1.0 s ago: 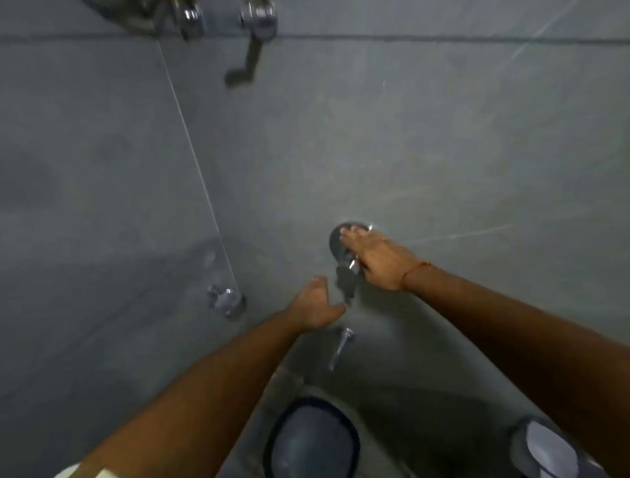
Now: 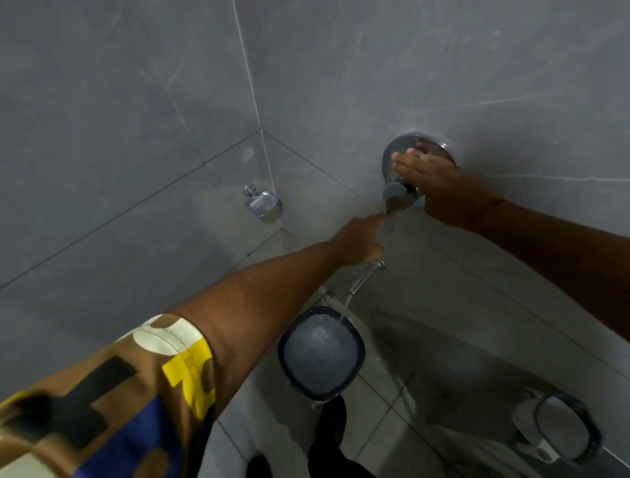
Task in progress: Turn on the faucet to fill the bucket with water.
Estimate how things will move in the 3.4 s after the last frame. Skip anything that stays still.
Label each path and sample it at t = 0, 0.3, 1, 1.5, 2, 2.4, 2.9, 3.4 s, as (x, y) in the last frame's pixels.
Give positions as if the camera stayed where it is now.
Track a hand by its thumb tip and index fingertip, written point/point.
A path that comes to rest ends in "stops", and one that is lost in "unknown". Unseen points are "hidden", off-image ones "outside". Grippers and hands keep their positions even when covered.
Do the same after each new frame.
left hand: (380, 251)/(379, 223) (383, 254)/(386, 213) (382, 255)/(384, 215) (381, 253)/(389, 212) (379, 251)/(385, 215) stops
right hand: (427, 186)/(401, 168) (431, 190)/(404, 169) (430, 197)/(404, 174) (429, 200)/(403, 177) (428, 197)/(403, 176) (431, 195)/(408, 177) (418, 170)/(421, 173) (413, 170)/(418, 163)

